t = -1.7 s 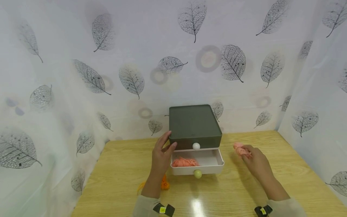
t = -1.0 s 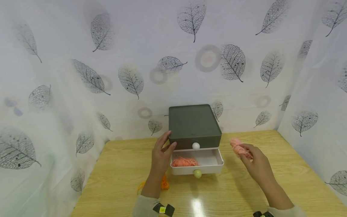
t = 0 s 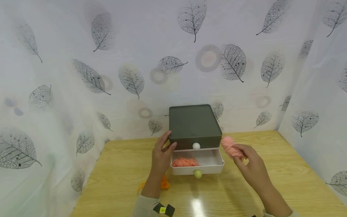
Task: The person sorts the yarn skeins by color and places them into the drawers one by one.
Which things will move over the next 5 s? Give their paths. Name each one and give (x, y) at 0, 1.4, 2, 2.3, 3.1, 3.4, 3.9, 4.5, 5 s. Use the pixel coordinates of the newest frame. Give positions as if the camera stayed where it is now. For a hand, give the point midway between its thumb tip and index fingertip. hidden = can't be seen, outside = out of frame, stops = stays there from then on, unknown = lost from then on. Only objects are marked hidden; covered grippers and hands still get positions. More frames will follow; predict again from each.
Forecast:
light pink yarn skein: (232, 148) (213, 151) (208, 157) (206, 157) (203, 159) (203, 159) (202, 160) (204, 159) (206, 157)
right hand: (234, 152) (216, 157) (213, 159) (211, 160) (207, 159) (207, 159) (205, 159) (208, 156) (213, 155)

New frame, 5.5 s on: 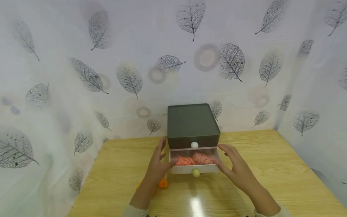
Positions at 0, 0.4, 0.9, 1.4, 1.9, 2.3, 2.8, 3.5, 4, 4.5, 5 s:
white drawer with yellow-green knob: (196, 162) (196, 162) (195, 162) (195, 160) (195, 158) (195, 157) (194, 154) stops
left hand: (170, 148) (171, 157) (170, 157) (170, 156) (170, 154) (170, 153) (171, 150) stops
right hand: (217, 154) (219, 156) (218, 158) (218, 156) (217, 152) (216, 150) (214, 147) (213, 146) (213, 146) (213, 147) (215, 144)

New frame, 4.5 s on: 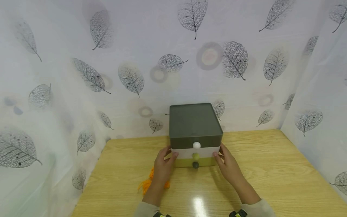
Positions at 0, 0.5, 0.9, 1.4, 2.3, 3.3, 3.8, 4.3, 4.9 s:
left hand: (174, 149) (172, 149) (172, 152) (179, 160) (193, 167) (196, 167) (197, 167) (198, 170) (199, 175)
right hand: (215, 147) (217, 145) (221, 141) (220, 136) stops

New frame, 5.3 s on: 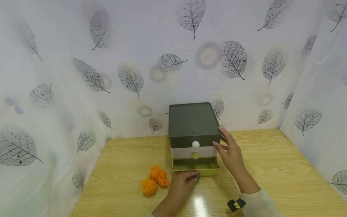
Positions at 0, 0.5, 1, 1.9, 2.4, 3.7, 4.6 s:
left hand: (198, 177) (199, 181) (199, 183) (189, 184) (176, 174) (164, 176) (162, 177)

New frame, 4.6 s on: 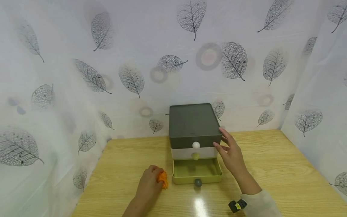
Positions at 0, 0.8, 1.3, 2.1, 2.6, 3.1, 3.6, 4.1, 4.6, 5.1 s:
oblong orange yarn skein: (162, 178) (168, 169) (179, 170) (193, 170) (201, 170) (205, 170) stops
left hand: (162, 177) (170, 169) (181, 169) (195, 169) (203, 168) (205, 169) (207, 169) (206, 170) (201, 168) (191, 168)

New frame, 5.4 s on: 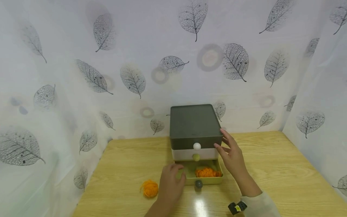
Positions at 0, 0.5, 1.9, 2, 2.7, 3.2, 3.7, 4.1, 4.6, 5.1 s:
round orange yarn ball: (151, 189) (151, 189) (150, 188) (150, 188) (156, 179) (167, 173) (180, 169) (186, 169) (188, 171) (191, 173)
left hand: (184, 172) (169, 173) (153, 187) (153, 186) (161, 177) (172, 171) (184, 168) (190, 168) (192, 171) (192, 172)

